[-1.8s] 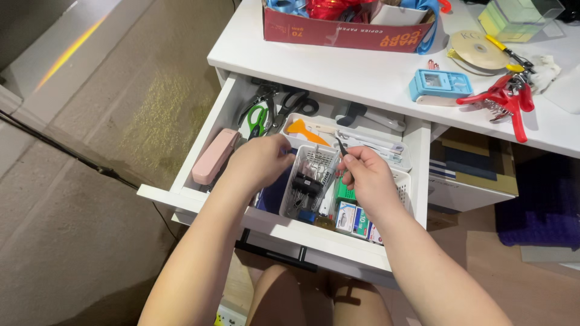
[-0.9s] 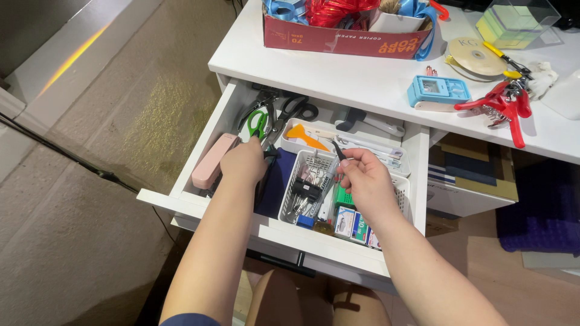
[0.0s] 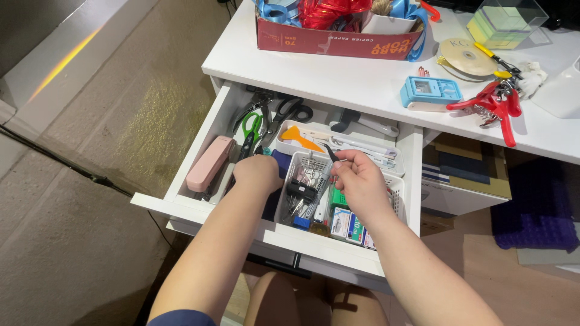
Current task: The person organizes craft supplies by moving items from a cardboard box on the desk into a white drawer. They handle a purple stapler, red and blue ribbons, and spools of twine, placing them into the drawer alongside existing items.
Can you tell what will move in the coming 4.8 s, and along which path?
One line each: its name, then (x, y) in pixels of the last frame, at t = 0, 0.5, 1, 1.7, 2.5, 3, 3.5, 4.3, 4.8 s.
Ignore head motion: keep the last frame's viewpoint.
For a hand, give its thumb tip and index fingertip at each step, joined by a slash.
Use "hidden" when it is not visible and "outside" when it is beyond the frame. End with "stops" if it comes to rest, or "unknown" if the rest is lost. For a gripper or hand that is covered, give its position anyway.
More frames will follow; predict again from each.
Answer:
purple plastic case: (274, 188) (275, 187) (276, 183) (275, 166) (313, 169) (313, 167) (317, 169) (338, 158) (342, 162)
left hand: (277, 185)/(268, 182) (275, 185)/(268, 180) (285, 186)/(273, 171) (276, 155)/(261, 141) (325, 148)/(306, 156) (308, 145)/(312, 153) (319, 151)/(307, 152) (332, 158)/(325, 151) (342, 172)/(324, 146)
right hand: (339, 169)/(337, 161) (339, 169)/(337, 162) (338, 169)/(336, 161) (339, 170)/(337, 161) (320, 179)/(318, 162) (332, 166)/(328, 171) (329, 168)/(328, 177) (345, 151)/(336, 158) (343, 156)/(332, 173)

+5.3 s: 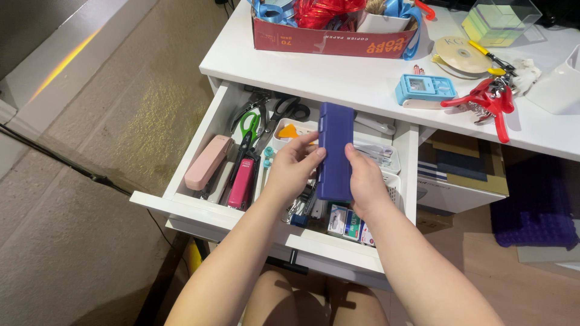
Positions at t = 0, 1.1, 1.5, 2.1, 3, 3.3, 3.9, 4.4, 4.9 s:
purple plastic case: (335, 152) (334, 155) (338, 154) (319, 169) (317, 168) (325, 162) (308, 158) (316, 153) (305, 147)
black curved tweezers: hidden hidden hidden hidden hidden hidden (335, 152) (340, 148) (369, 147)
left hand: (325, 154)/(319, 140) (323, 156)/(321, 167) (329, 160)/(323, 177) (313, 146)/(303, 153) (296, 136)/(298, 148) (312, 149)/(318, 150) (293, 139)/(322, 155) (305, 136)/(309, 145) (311, 155)/(295, 148)
right hand: (346, 146)/(331, 158) (343, 153)/(337, 167) (342, 149)/(334, 161) (314, 164)/(313, 185) (319, 163)/(318, 183) (328, 159)/(329, 179) (305, 194)/(328, 166) (337, 162)/(329, 172) (354, 164)/(360, 137)

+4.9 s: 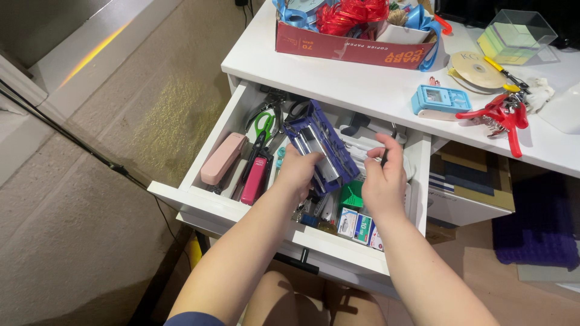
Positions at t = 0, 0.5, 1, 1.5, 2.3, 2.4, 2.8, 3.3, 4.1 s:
purple plastic case: (322, 149) (312, 149) (323, 144) (336, 150) (327, 144) (325, 142) (322, 139) stops
black curved tweezers: (387, 152) (318, 177) (340, 152) (331, 156) (318, 166) stops
left hand: (328, 157)/(311, 149) (321, 154)/(309, 149) (331, 153)/(315, 147) (315, 139)/(329, 150) (318, 148)/(312, 150) (312, 147)/(306, 148) (309, 146)/(305, 145) (309, 144)/(307, 143) (304, 139)/(302, 142)
right hand: (371, 167)/(379, 142) (329, 210)/(328, 207) (345, 178)/(344, 171) (339, 177)/(344, 173) (327, 192)/(325, 191) (328, 193)/(326, 192) (333, 195)/(325, 192) (327, 196)/(323, 190) (327, 191)/(335, 185)

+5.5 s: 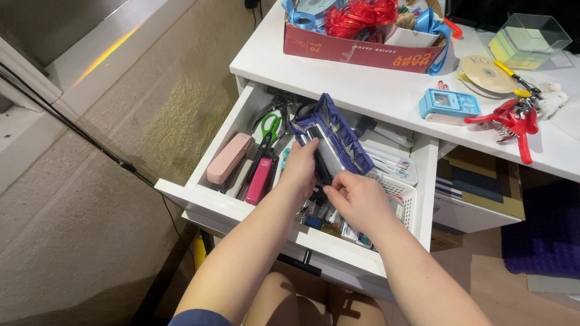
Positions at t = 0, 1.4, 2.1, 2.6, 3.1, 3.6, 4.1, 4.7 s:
purple plastic case: (333, 142) (336, 144) (341, 142) (327, 135) (318, 142) (337, 155) (339, 161) (342, 165)
left hand: (319, 140)/(316, 143) (323, 144)/(320, 146) (326, 150)/(322, 147) (316, 148)/(313, 144) (317, 135)/(314, 135) (348, 162)/(343, 154) (353, 168)/(350, 164) (347, 152)/(345, 156)
right hand: (329, 195)/(336, 199) (341, 181)/(349, 189) (336, 182)/(340, 183) (357, 177)/(367, 165) (332, 181)/(341, 171) (332, 193)/(355, 160) (340, 207)/(358, 160) (339, 194)/(357, 153)

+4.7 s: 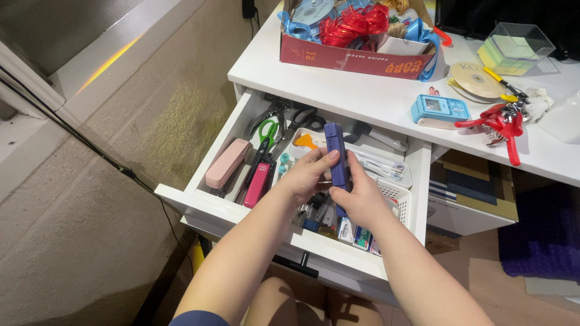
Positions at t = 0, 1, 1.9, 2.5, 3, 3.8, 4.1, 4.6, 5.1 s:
purple plastic case: (337, 168) (347, 167) (341, 181) (342, 187) (325, 186) (263, 180) (273, 182) (266, 184) (275, 183)
left hand: (341, 156)/(340, 160) (347, 164)/(344, 150) (341, 154)/(331, 153) (271, 200)/(260, 195) (263, 202)/(254, 201) stops
right hand: (334, 197)/(352, 157) (360, 167)/(340, 168) (343, 177)/(341, 164) (335, 172)/(360, 166) (347, 174)/(380, 149) (288, 156)/(287, 148) (296, 165)/(296, 154) (294, 168)/(290, 152) (298, 170)/(296, 161)

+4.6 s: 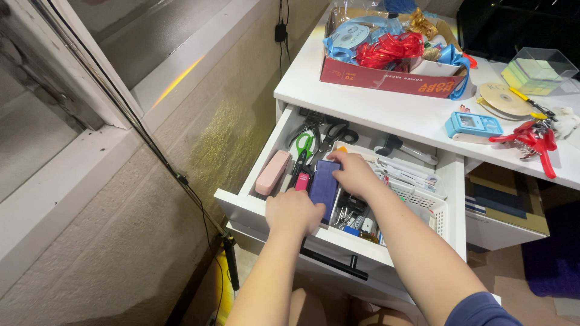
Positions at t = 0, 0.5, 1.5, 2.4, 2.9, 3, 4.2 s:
purple plastic case: (324, 190) (325, 191) (354, 178) (354, 178) (354, 178) (354, 178) hidden
white drawer with black handle and stationery: (350, 193) (350, 193) (350, 197) (356, 176) (360, 161) (362, 159) (370, 135)
left hand: (318, 210)/(304, 207) (318, 211)/(305, 207) (319, 210)/(304, 208) (330, 180)/(317, 178) (334, 156)/(324, 157) (332, 150)/(326, 142) (382, 112)/(389, 77)
right hand: (336, 178)/(331, 164) (336, 181)/(333, 172) (348, 188)/(346, 167) (417, 222)/(439, 197) (420, 196)/(435, 171) (422, 191)/(435, 166) (420, 146)/(437, 128)

